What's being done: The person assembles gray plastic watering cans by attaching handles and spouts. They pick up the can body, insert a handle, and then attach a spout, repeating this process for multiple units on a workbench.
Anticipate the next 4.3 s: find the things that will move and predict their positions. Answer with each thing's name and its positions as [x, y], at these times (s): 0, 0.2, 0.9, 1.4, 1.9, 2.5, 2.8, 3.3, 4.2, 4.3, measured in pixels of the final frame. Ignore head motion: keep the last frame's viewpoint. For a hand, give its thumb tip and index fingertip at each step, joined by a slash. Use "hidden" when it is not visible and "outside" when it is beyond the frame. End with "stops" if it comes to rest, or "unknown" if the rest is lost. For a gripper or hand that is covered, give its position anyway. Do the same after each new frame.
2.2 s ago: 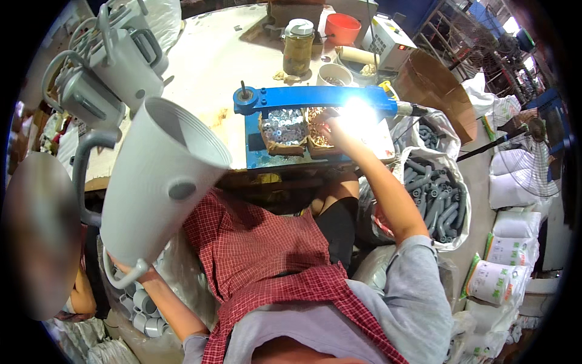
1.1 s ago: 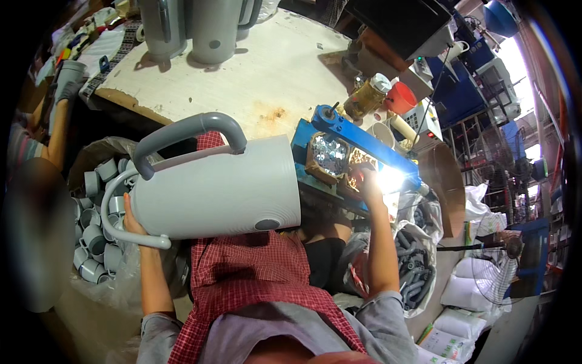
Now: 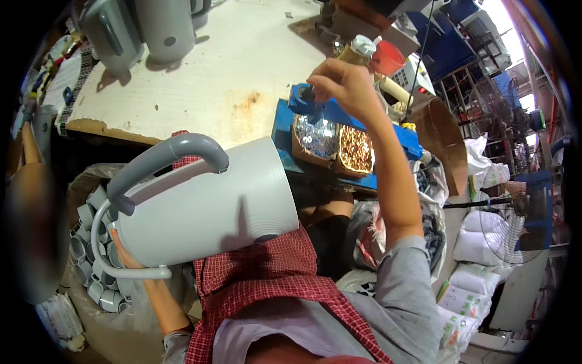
gray plastic can body: [207, 205] [211, 208] [226, 196] [228, 197] [251, 196] [215, 207] [198, 155] [240, 110] [253, 121] [253, 122]
left hand: [113, 233]/[127, 219] [112, 234]/[124, 219] [139, 230]/[144, 230] [145, 213]/[168, 210] [153, 222]/[169, 216] [118, 237]/[133, 219] [94, 199]/[109, 178] [107, 142]/[127, 129] [148, 115]/[162, 116] [148, 115]/[161, 116]
right hand: [311, 77]/[314, 80] [309, 80]/[310, 81] [308, 136]/[302, 130] [318, 106]/[315, 99] [388, 118]/[386, 110] [323, 82]/[321, 73] [316, 84]/[316, 73] [337, 105]/[339, 88] [352, 78]/[367, 53] [344, 71]/[353, 47]

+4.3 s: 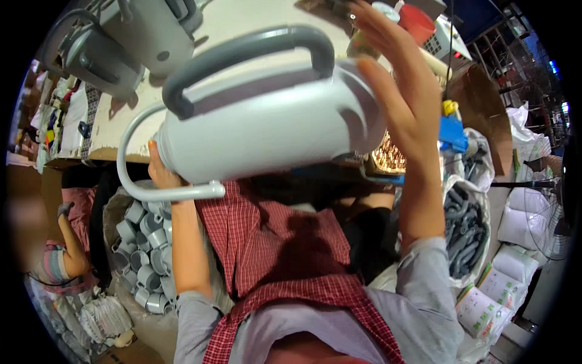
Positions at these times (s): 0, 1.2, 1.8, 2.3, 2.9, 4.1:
gray plastic can body: [271, 126] [253, 124] [214, 90] [190, 191] [219, 248] [224, 286]
gray plastic base ring: hidden hidden hidden [429, 262] [321, 184] [328, 277]
left hand: [155, 145]/[171, 138] [148, 150]/[151, 141] [116, 160]/[139, 137] [121, 210]/[140, 198] [154, 275]/[168, 261] [138, 261]/[146, 247]
right hand: [359, 66]/[367, 28] [320, 67]/[317, 49] [422, 233]/[430, 223] [434, 289]/[452, 262] [316, 192]/[320, 152] [327, 315]/[326, 303]

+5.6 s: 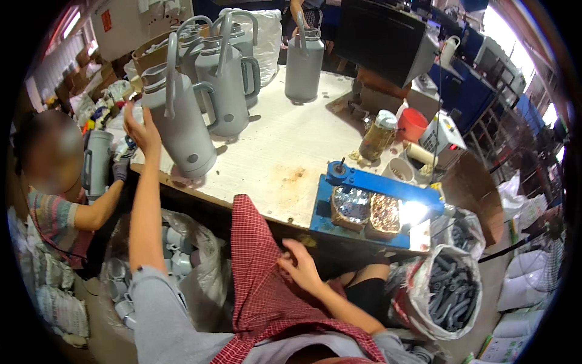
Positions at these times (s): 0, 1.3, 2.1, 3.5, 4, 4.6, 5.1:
gray plastic can body: [304, 67] [314, 87] [266, 270] [220, 303] [205, 322] [228, 302] hidden
small copper rivet: hidden hidden hidden hidden hidden [377, 214] [337, 157]
left hand: [151, 107]/[136, 101] [289, 39]/[289, 43] [95, 247]/[100, 223] [164, 301]/[170, 293] [160, 301]/[164, 294] [158, 275]/[159, 265] unknown
right hand: [282, 261]/[286, 243] [333, 278]/[332, 272] [347, 264]/[343, 254] [381, 210]/[380, 199] [380, 208]/[384, 203] [381, 217]/[382, 212] [340, 156]/[347, 156]

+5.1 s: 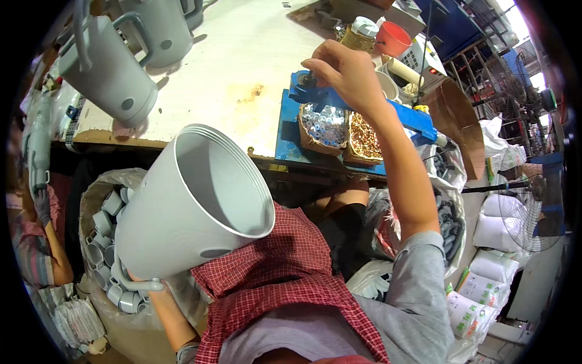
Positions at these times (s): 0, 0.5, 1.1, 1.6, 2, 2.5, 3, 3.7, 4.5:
gray plastic can body: hidden hidden [197, 166] [202, 160] [203, 156] [202, 155] [271, 92] [339, 89] [345, 110]
small silver washer: hidden hidden hidden [331, 128] [317, 62] [313, 65] hidden hidden hidden
right hand: [309, 63]/[317, 64] [328, 98]/[328, 90] [332, 132]/[327, 124] [339, 126]/[337, 121] [326, 70]/[325, 59] [320, 71]/[324, 57] [370, 138]/[372, 123] [417, 144]/[417, 136] [408, 152]/[407, 146]

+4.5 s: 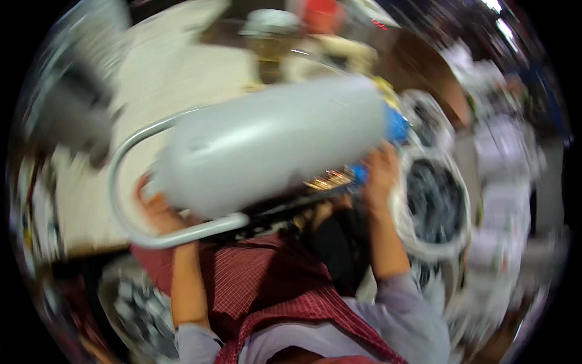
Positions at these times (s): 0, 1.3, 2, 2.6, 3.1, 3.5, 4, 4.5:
gray plastic can body: [271, 144] [261, 136] [237, 148] [230, 152] [229, 152] [227, 152] [219, 164] [215, 166]
dark gray plastic handle: hidden [423, 164] [274, 101] [269, 165] [253, 104] [259, 77] [213, 119] [215, 121]
left hand: [163, 191]/[150, 175] [171, 190]/[147, 170] [180, 195]/[157, 167] [182, 190]/[154, 169] [188, 186]/[157, 169] [189, 183]/[155, 168] [187, 185]/[155, 168] [188, 189]/[154, 170]
right hand: [367, 152]/[365, 143] [418, 176]/[435, 163] [327, 165]/[307, 170] [275, 172]/[233, 148] [302, 185]/[283, 188] [224, 86]/[211, 58] [222, 130]/[184, 115] [224, 130]/[185, 117]

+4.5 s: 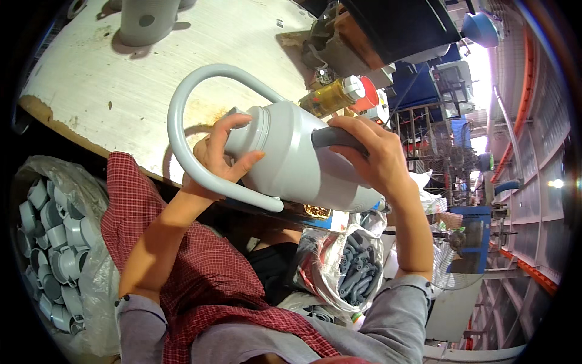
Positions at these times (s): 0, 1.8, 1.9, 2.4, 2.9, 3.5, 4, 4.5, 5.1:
gray plastic can body: [307, 159] [141, 171] [143, 173] [157, 183] [154, 182] [145, 188] [156, 183] [206, 177] [247, 154]
dark gray plastic handle: [347, 141] [88, 75] [89, 74] [111, 105] [98, 91] [92, 105] [112, 100] [168, 77] [233, 86]
left hand: [260, 155]/[243, 115] [34, 216]/[33, 192] [35, 218]/[34, 194] [39, 224]/[39, 203] [35, 228]/[34, 208] [36, 239]/[34, 218] [39, 226]/[39, 207] [50, 186]/[53, 167] [101, 133]/[103, 120]
right hand: [340, 147]/[336, 121] [306, 185]/[308, 181] [306, 186]/[308, 183] [310, 132]/[312, 129] [314, 140]/[311, 133] [282, 173]/[281, 168] [334, 142]/[339, 136] [330, 166]/[336, 151] [338, 171]/[334, 167]

